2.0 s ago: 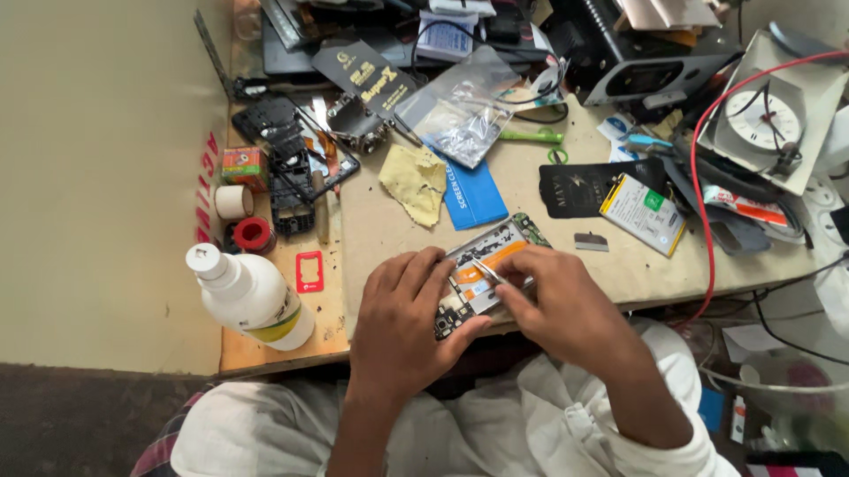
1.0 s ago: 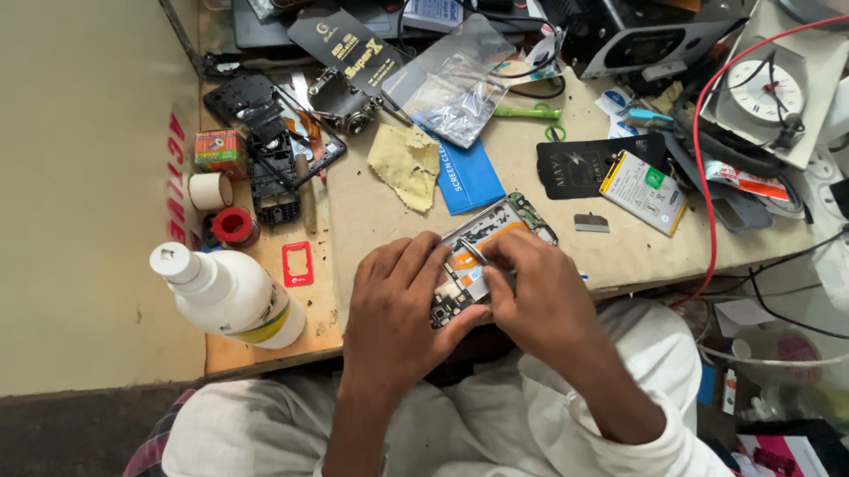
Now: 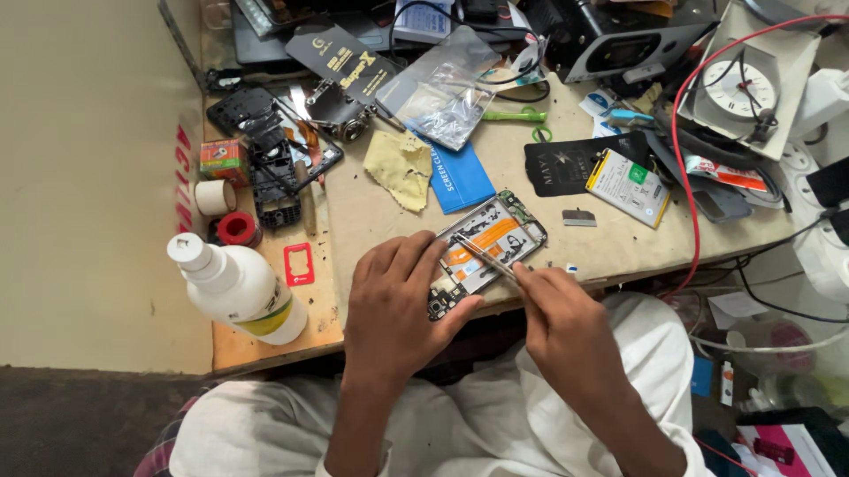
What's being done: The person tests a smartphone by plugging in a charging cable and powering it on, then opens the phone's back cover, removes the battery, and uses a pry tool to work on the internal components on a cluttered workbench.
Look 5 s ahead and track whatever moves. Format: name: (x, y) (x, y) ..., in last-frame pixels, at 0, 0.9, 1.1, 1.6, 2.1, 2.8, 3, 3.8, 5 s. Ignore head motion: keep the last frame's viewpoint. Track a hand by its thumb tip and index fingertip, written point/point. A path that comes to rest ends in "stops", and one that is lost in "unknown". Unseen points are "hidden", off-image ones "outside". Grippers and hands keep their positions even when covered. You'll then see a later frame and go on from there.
left hand: (476, 299)/(440, 242) (470, 295)/(436, 232) (469, 297)/(433, 230) (469, 300)/(436, 240) (469, 302)/(435, 252) stops
right hand: (523, 295)/(514, 266) (499, 276)/(502, 273) (491, 285)/(503, 272) (499, 270)/(502, 255) (495, 277)/(503, 267) (496, 270)/(500, 262) (495, 272)/(500, 262) (492, 270)/(493, 258) (484, 268)/(486, 258)

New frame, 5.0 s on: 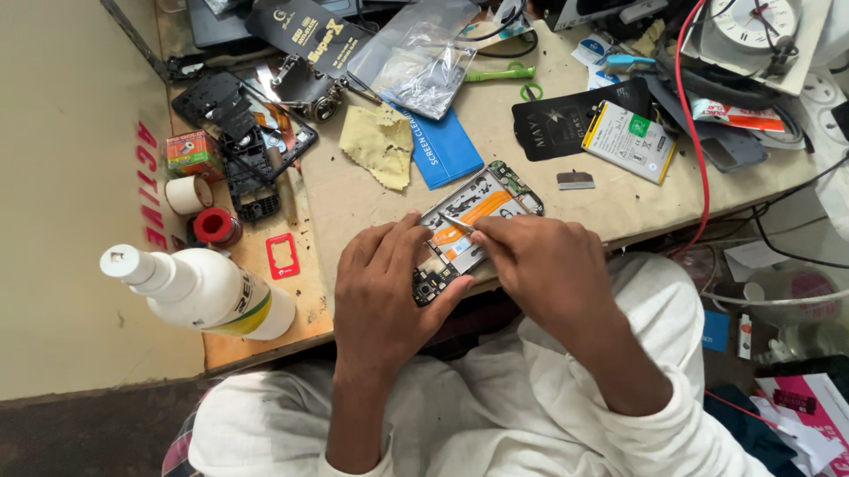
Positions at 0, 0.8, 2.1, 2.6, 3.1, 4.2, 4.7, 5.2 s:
opened smartphone with orange flex cables: (467, 233) (462, 234) (462, 234) (462, 235) (464, 236) (485, 224) (478, 226) (476, 226)
thin metal pry tool: (468, 229) (479, 218) (492, 221) (486, 217) (481, 215) (491, 221) stops
left hand: (466, 280)/(422, 231) (468, 281)/(422, 230) (470, 281)/(425, 236) (471, 282)/(425, 238) (472, 282)/(427, 235) (518, 298)/(458, 248) (509, 307)/(464, 243) (506, 309)/(462, 248)
right hand: (478, 240)/(481, 229) (489, 221)/(490, 211) (485, 232)/(490, 214) (490, 223)/(494, 213) (486, 221)/(493, 213) (505, 232)/(501, 215) (504, 235)/(502, 214) (502, 233)/(503, 221)

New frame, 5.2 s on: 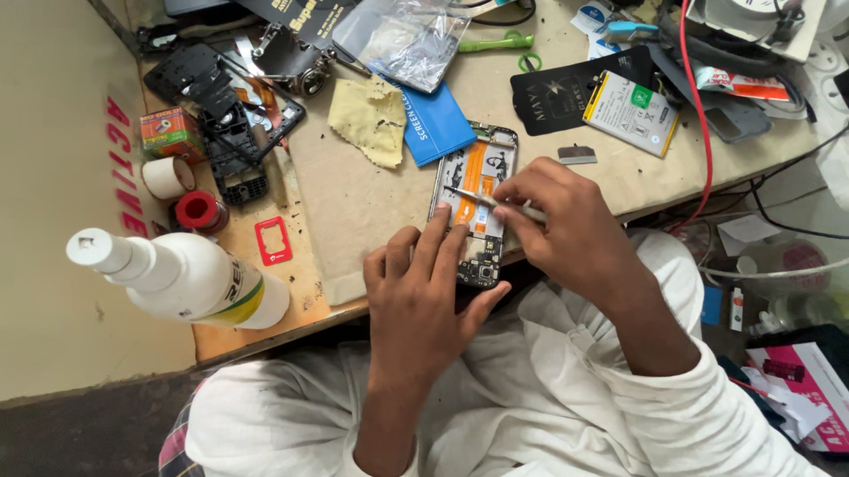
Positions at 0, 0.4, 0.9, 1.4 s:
left hand: (504, 288)/(458, 227) (501, 289)/(455, 229) (498, 291)/(453, 231) (501, 313)/(453, 253)
right hand: (499, 211)/(500, 198) (493, 209)/(498, 200) (491, 206)/(494, 194) (500, 289)/(500, 280)

